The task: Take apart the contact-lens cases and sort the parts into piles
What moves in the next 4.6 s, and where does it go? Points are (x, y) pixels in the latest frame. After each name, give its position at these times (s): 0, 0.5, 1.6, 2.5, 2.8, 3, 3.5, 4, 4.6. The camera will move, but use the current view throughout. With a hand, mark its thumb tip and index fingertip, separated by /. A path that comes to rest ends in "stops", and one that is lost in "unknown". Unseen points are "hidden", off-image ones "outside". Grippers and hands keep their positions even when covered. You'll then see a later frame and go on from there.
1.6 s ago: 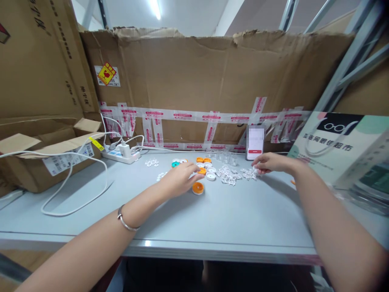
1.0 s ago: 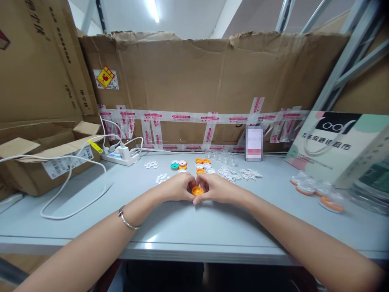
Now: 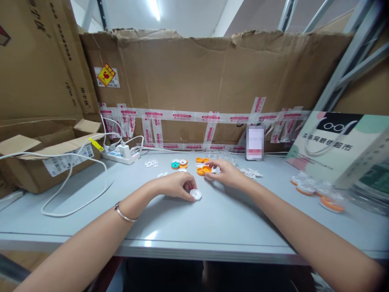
tiny white gear: hidden hidden hidden hidden hidden (193, 186) (167, 175) hidden hidden
left hand: (195, 201)/(196, 192) (196, 201)/(196, 191) (197, 199)/(194, 194) (192, 198)/(189, 195) (192, 195)/(188, 195) (188, 187)/(187, 188) (161, 177)/(164, 179) (194, 197)/(195, 186) (201, 201)/(194, 192)
right hand: (208, 174)/(205, 167) (205, 170)/(204, 164) (194, 204)/(199, 193) (191, 203)/(198, 193) (192, 199)/(199, 193) (192, 199)/(198, 192) (194, 201)/(197, 191) (196, 197)/(198, 189) (197, 196)/(201, 195)

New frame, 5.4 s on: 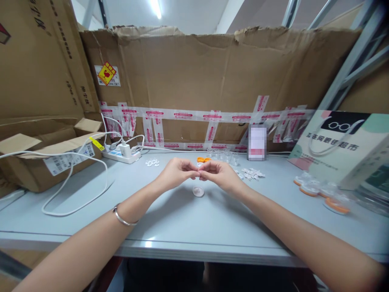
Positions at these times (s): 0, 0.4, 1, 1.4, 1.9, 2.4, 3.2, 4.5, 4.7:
white round case base: (198, 191) (198, 191) (198, 192) (199, 192) (202, 191) (198, 190) (201, 171) (215, 159) (215, 159)
tiny white gear: (199, 170) (168, 173) hidden hidden hidden hidden hidden hidden hidden
left hand: (200, 174)/(199, 175) (161, 170)/(164, 173) (181, 175)/(181, 177) (197, 190)/(195, 190) (199, 192)/(194, 191) (195, 181)/(194, 183) (144, 167)/(145, 170) (153, 167)/(155, 169) (184, 170)/(184, 173)
right hand: (198, 173)/(199, 172) (201, 175)/(202, 177) (200, 199)/(199, 190) (200, 198)/(201, 192) (201, 198)/(200, 191) (201, 197)/(198, 190) (202, 179)/(200, 170) (215, 164)/(215, 157) (215, 164)/(215, 156)

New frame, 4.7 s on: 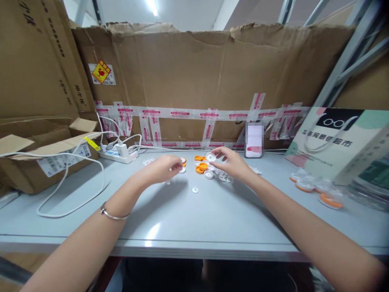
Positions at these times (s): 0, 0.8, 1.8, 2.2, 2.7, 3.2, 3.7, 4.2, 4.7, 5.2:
white round case base: (211, 157) (184, 163) (179, 166) stops
small white gear ring: (195, 190) (156, 153) hidden hidden hidden hidden hidden hidden hidden hidden
orange round cap: (294, 180) (294, 180) (294, 180) (287, 180) (260, 185) (196, 192) hidden hidden hidden hidden
clear plastic cup: (299, 174) (299, 174) (299, 174) (290, 171) (259, 176) (197, 180) (201, 180) (203, 178) (243, 150) (237, 155)
white round case base: hidden hidden hidden (286, 176) (247, 182) (197, 190) stops
left hand: (180, 168)/(181, 171) (155, 155)/(158, 155) (154, 159)/(154, 158) (156, 158)/(155, 157) (160, 155)/(158, 156) (201, 207)/(193, 189) (204, 196)/(199, 189) (203, 196)/(199, 190) (203, 197)/(195, 191) (205, 197)/(195, 190)
right hand: (211, 162)/(211, 155) (186, 168)/(183, 161) (300, 167)/(304, 165) (289, 175)/(290, 171) (258, 179)/(257, 174) (189, 184)/(199, 180) (196, 185)/(200, 183) (204, 185)/(199, 182) (241, 154)/(240, 149) (235, 158)/(240, 151)

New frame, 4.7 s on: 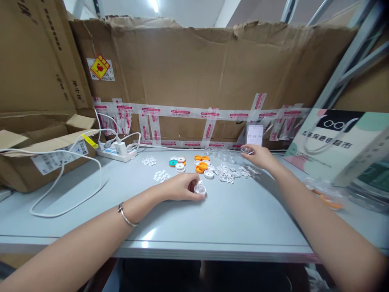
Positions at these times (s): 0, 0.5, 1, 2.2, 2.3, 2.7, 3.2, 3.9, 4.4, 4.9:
clear plastic cup: (246, 150) (239, 155) hidden hidden hidden hidden hidden hidden hidden hidden
white lens holder stem: (200, 184) (201, 185) (199, 183) (200, 152) (198, 151) (197, 150) (199, 157) (201, 161) (201, 163) (189, 151)
white lens basket lid: hidden hidden hidden (203, 151) (202, 150) (199, 150) (201, 158) (203, 162) (203, 164) (220, 156)
left hand: (205, 198)/(196, 191) (207, 198)/(196, 191) (207, 202)/(198, 190) (198, 161)/(185, 165) (197, 159)/(191, 150) (192, 155)/(199, 148) (196, 161)/(203, 157) (198, 164)/(205, 160) (199, 167)/(203, 163) (189, 157)/(192, 152)
right hand: (242, 154)/(241, 149) (236, 158)/(241, 151) (200, 188)/(205, 182) (200, 157)/(201, 160) (198, 155)/(200, 158) (194, 157)/(195, 155) (202, 157)/(196, 156) (202, 160)/(197, 160) (201, 163)/(201, 165) (220, 155)/(220, 156)

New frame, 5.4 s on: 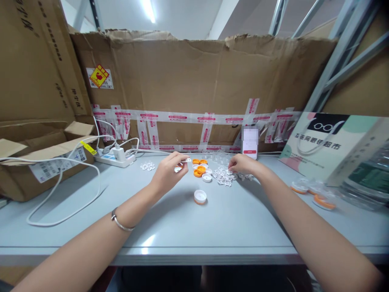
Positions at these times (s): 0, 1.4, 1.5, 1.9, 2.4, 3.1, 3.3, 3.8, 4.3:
white lens holder stem: (187, 161) (199, 164) (200, 166) (200, 165) (199, 166) (202, 166) (199, 162) (199, 165) (199, 165)
white lens basket lid: (189, 161) (200, 166) (201, 167) (202, 166) (200, 166) (204, 166) (228, 157) (232, 168) hidden
left hand: (186, 164)/(191, 159) (195, 168)/(202, 160) (195, 170)/(203, 162) (194, 169)/(202, 165) (191, 170)/(199, 165) (198, 172)/(203, 166) (195, 169)/(200, 162) (196, 170)/(200, 164) (199, 172)/(202, 165)
right hand: (234, 171)/(231, 172) (202, 162)/(198, 165) (203, 161)/(196, 163) (202, 164)/(196, 163) (201, 163)/(195, 162) (204, 161)/(203, 163) (228, 157)/(226, 158) (230, 164)/(231, 168) (200, 164)/(198, 168)

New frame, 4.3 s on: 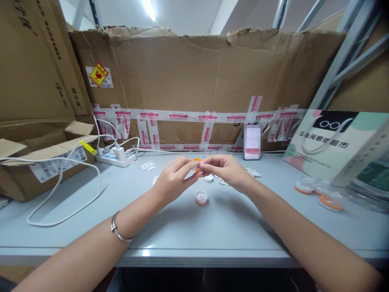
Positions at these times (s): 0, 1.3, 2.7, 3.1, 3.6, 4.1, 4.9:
white round case base: (201, 197) (200, 194) (195, 203) hidden hidden hidden hidden
left hand: (199, 172)/(202, 165) (203, 206)/(198, 194) (198, 207)/(199, 192) (197, 199)/(194, 198) (189, 198)/(186, 203) (174, 177)/(177, 179) (195, 199)/(193, 190)
right hand: (200, 164)/(198, 168) (199, 209)/(201, 193) (201, 158)/(199, 157) (196, 205)/(196, 200) (194, 202)/(194, 200) (194, 203)/(192, 199) (195, 202)/(192, 196)

